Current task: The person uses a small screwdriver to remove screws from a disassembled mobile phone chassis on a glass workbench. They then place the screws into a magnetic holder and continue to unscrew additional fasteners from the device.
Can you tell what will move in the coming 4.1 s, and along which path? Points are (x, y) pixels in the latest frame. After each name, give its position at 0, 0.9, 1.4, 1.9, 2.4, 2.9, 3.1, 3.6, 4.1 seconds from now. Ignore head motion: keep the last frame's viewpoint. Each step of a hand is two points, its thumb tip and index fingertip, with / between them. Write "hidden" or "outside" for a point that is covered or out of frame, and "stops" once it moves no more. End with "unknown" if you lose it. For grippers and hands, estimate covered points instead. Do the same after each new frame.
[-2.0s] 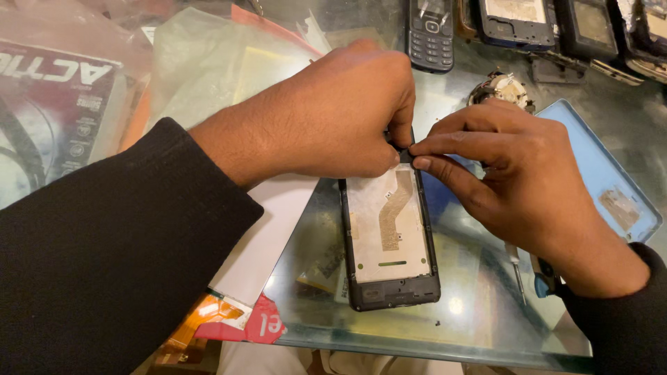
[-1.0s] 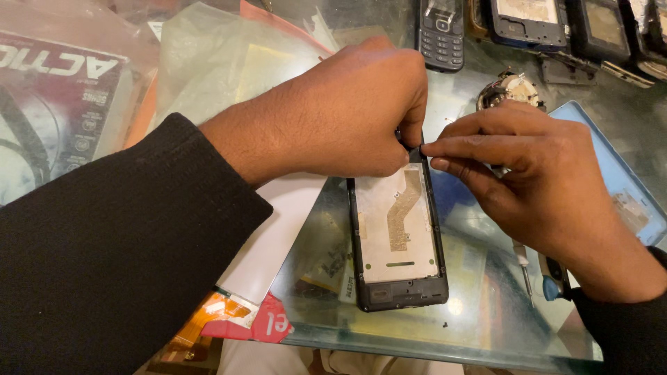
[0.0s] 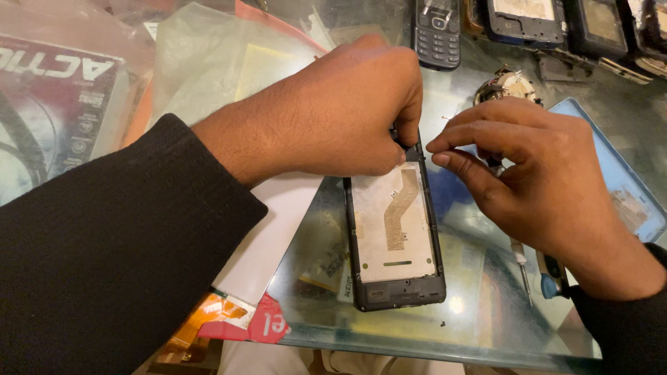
right hand: (445, 160)/(441, 146) (445, 173)/(432, 158) (443, 167)/(435, 152) (436, 161)/(431, 148) (435, 158)/(433, 149) (572, 253)/(587, 236) (543, 278)/(558, 263) (527, 292)/(549, 273) (514, 245)/(543, 223)

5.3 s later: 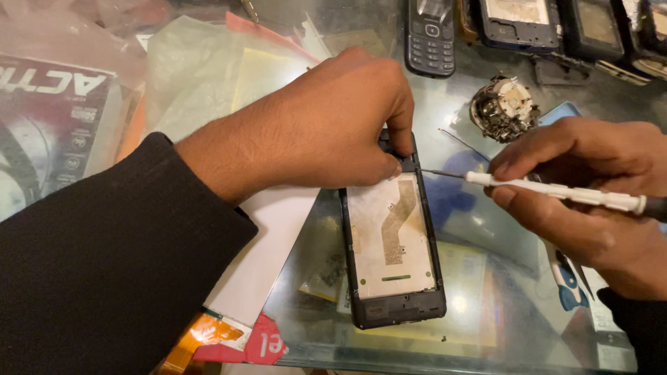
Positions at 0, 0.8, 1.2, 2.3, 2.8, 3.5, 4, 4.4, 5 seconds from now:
small white screwdriver with black cap: (558, 192) (548, 196) (547, 183) (544, 155) (544, 149) (537, 135) (533, 130) stops
right hand: (503, 187)/(508, 176) (499, 197)/(500, 185) (505, 183)/(508, 178) (511, 152)/(504, 158) (507, 142)/(504, 154) (506, 118)/(507, 151) (506, 110)/(499, 141) stops

